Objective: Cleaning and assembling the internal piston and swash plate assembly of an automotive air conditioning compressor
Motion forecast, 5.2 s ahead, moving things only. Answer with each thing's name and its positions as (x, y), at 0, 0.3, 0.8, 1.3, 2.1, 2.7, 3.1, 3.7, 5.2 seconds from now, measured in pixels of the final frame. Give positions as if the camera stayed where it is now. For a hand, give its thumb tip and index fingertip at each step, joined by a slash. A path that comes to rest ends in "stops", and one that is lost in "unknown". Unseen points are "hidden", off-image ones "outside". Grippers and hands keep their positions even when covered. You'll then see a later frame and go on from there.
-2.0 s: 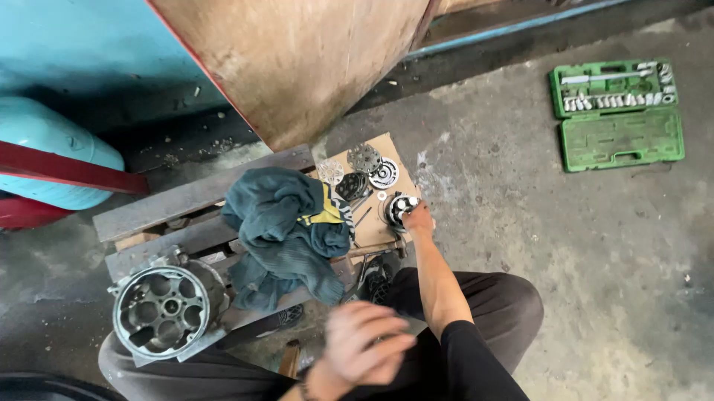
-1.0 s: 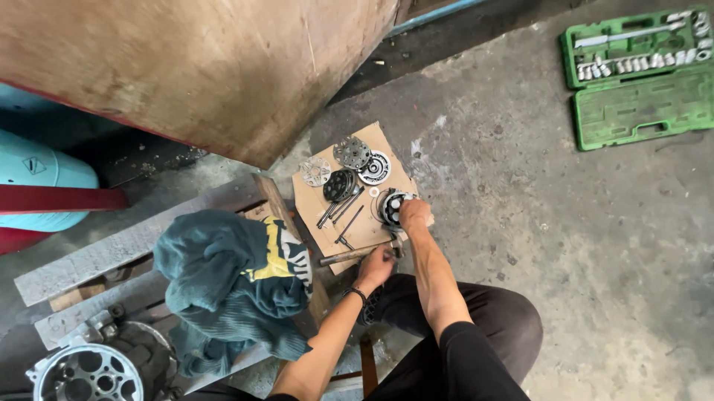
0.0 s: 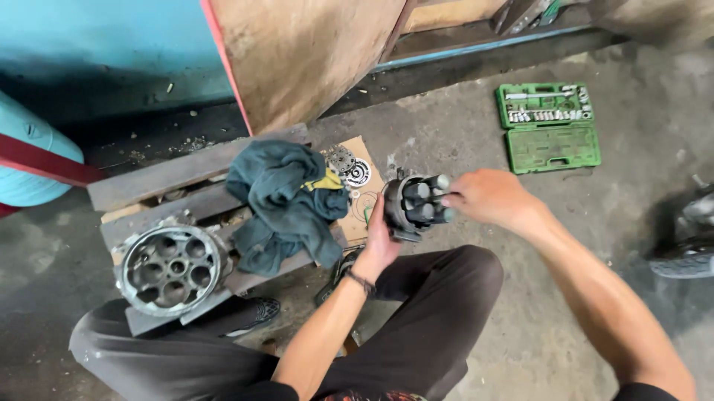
compressor housing with pistons and shaft: (414, 206) (423, 234) (344, 280) (283, 305) (320, 304) (328, 305) (321, 313) (342, 299) (340, 233)
dark teal rag with yellow and white print: (286, 204) (286, 204) (286, 204) (286, 204) (286, 204) (286, 204) (286, 204) (286, 204) outside
left hand: (379, 186)/(396, 189) (371, 219)/(415, 212) (287, 258)/(332, 255) (203, 324)/(257, 291) (240, 318)/(297, 294) (264, 310)/(285, 298) (277, 331)/(273, 289) (292, 340)/(289, 288) outside
right hand: (448, 200)/(463, 204) (473, 232)/(487, 231) (368, 302)/(405, 292) outside/(258, 319) (313, 385)/(331, 279) (313, 388)/(350, 271) (315, 384)/(349, 272) (345, 354)/(365, 253) (319, 294)/(367, 207)

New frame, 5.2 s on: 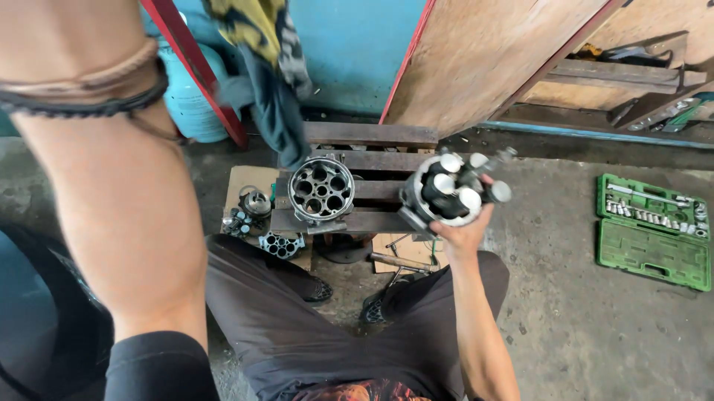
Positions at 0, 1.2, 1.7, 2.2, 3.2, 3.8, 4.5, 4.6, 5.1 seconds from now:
compressor housing with pistons and shaft: (446, 192) (407, 170) stops
dark teal rag with yellow and white print: (262, 67) (241, 120) (200, 114) (202, 235) (260, 258) (271, 261) stops
left hand: outside outside outside (71, 237)/(52, 234) (254, 279)/(244, 251) (420, 279)/(422, 264) (405, 262)/(402, 251) (407, 263)/(403, 252) (412, 259)/(410, 250)
right hand: (420, 228)/(477, 175) (394, 204)/(442, 146) (289, 229)/(309, 197) (338, 236)/(336, 216) (263, 287)/(262, 258) (402, 268)/(401, 270) (414, 264)/(412, 269) (419, 263)/(416, 267) (431, 249)/(433, 248)

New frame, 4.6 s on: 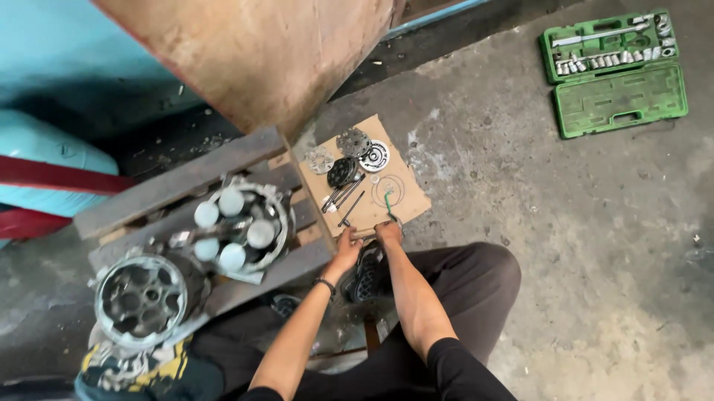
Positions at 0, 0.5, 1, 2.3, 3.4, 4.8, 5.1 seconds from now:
flat steel thrust washer: hidden (389, 187) (389, 184) (348, 249) (367, 189) (254, 247) (233, 261)
small needle thrust bearing ring: (375, 179) (375, 179) (375, 179) (378, 191) (383, 183) (335, 210) (331, 212)
left hand: (362, 237)/(356, 226) (365, 231)/(361, 221) (367, 232)/(364, 224) (356, 249)/(353, 241) (377, 184)/(377, 181) (245, 250)/(255, 238) (227, 256)/(248, 261)
right hand: (381, 224)/(381, 226) (389, 202)/(393, 198) (385, 189)/(388, 181) (374, 195)/(380, 193) (381, 182)/(384, 179) (333, 218)/(327, 204) (334, 211)/(327, 208)

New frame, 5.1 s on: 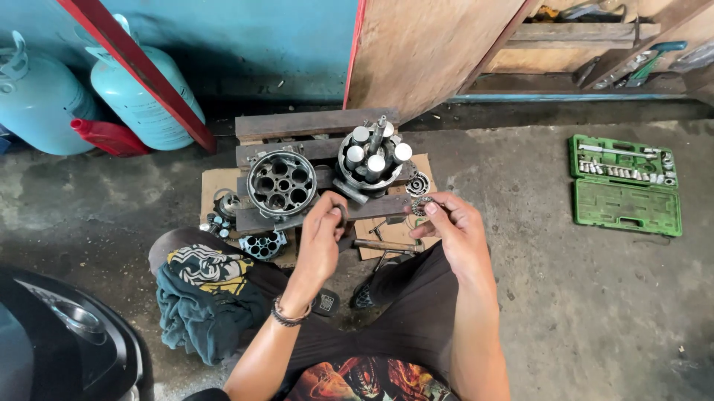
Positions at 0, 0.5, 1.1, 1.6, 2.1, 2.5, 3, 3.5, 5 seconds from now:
flat steel thrust washer: (339, 214) (356, 213) (346, 218) (338, 220) (309, 224) (310, 177) (310, 129) (327, 149) (308, 155)
small needle thrust bearing ring: (421, 206) (410, 213) (394, 224) (392, 223) (403, 222) (393, 223) (396, 227) (397, 235) (333, 260)
left hand: (337, 208)/(350, 219) (393, 218)/(367, 224) (387, 222)/(357, 229) (385, 224)/(350, 224) (360, 228)/(316, 231) (308, 180)/(311, 184) (311, 126)/(312, 116) (329, 145)/(334, 138) (206, 294)/(197, 285)
right hand: (430, 203)/(420, 201) (416, 214)/(415, 210) (393, 242)/(400, 215) (400, 234)/(404, 221) (414, 216)/(407, 222) (403, 212)/(399, 223) (404, 217)/(400, 227) (405, 225)/(401, 232) (340, 256)/(340, 258)

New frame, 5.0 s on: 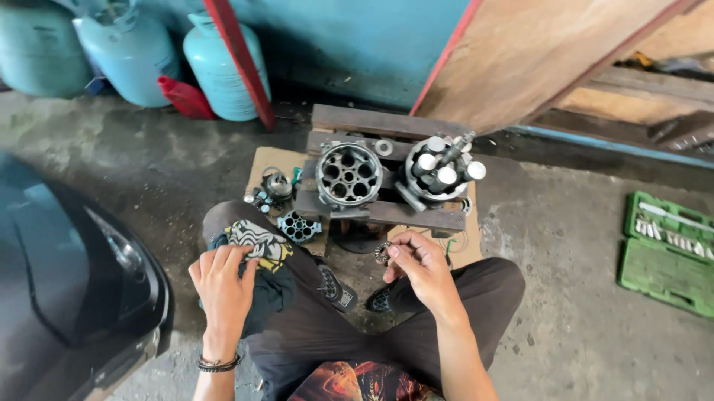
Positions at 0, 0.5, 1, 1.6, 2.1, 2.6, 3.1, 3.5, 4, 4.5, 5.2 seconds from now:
dark teal rag with yellow and white print: (259, 267) (241, 275) (243, 279) (248, 270) (248, 270) (253, 272) (246, 266) (246, 272) (246, 267) (249, 273) (252, 276)
small needle thrust bearing ring: (384, 254) (285, 244) (257, 241) (273, 243) (279, 244) (284, 238) (279, 238) (280, 243) (282, 238) (278, 249) (276, 252)
left hand: (256, 262)/(250, 251) (258, 253)/(251, 245) (266, 235)/(265, 239) (273, 252)/(272, 225) (272, 243)/(280, 235) (272, 240)/(281, 238) (281, 247)/(279, 234) (278, 244)/(283, 241) (283, 250)/(276, 238) (274, 254)/(279, 248) (269, 254)/(276, 246)
right hand: (392, 251)/(390, 253) (292, 241)/(292, 237) (307, 232)/(308, 228) (276, 251)/(276, 245) (281, 257)/(286, 238) (300, 239)/(293, 229) (284, 254)/(285, 233) (283, 248)/(283, 238) (288, 241)/(288, 231) (285, 255)/(283, 254) (285, 264)/(283, 261)

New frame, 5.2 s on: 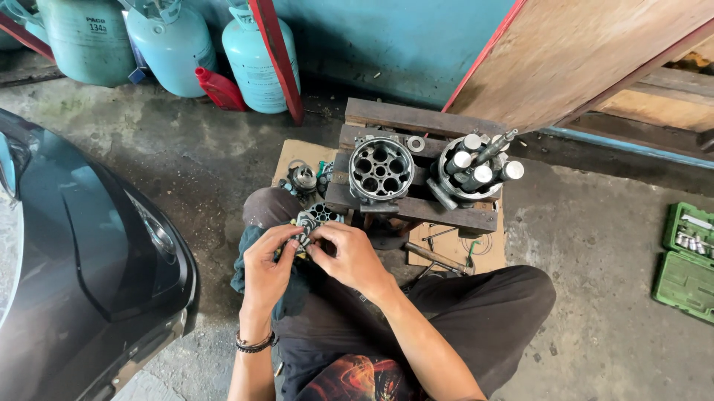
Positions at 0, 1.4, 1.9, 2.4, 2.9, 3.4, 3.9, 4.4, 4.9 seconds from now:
left hand: (297, 237)/(303, 230) (304, 239)/(307, 229) (301, 243)/(305, 237) (297, 239)/(299, 230) (304, 250)/(311, 242) (299, 248)/(304, 243) (297, 240)/(301, 233) (301, 248)/(308, 242) (297, 243)/(302, 235)
right hand: (311, 248)/(309, 245) (316, 241)/(311, 244) (309, 256)/(312, 257) (306, 247)/(302, 249) (311, 255)/(312, 261) (304, 256)/(307, 241) (305, 245)/(311, 233) (311, 254)/(313, 253) (305, 245)/(307, 242)

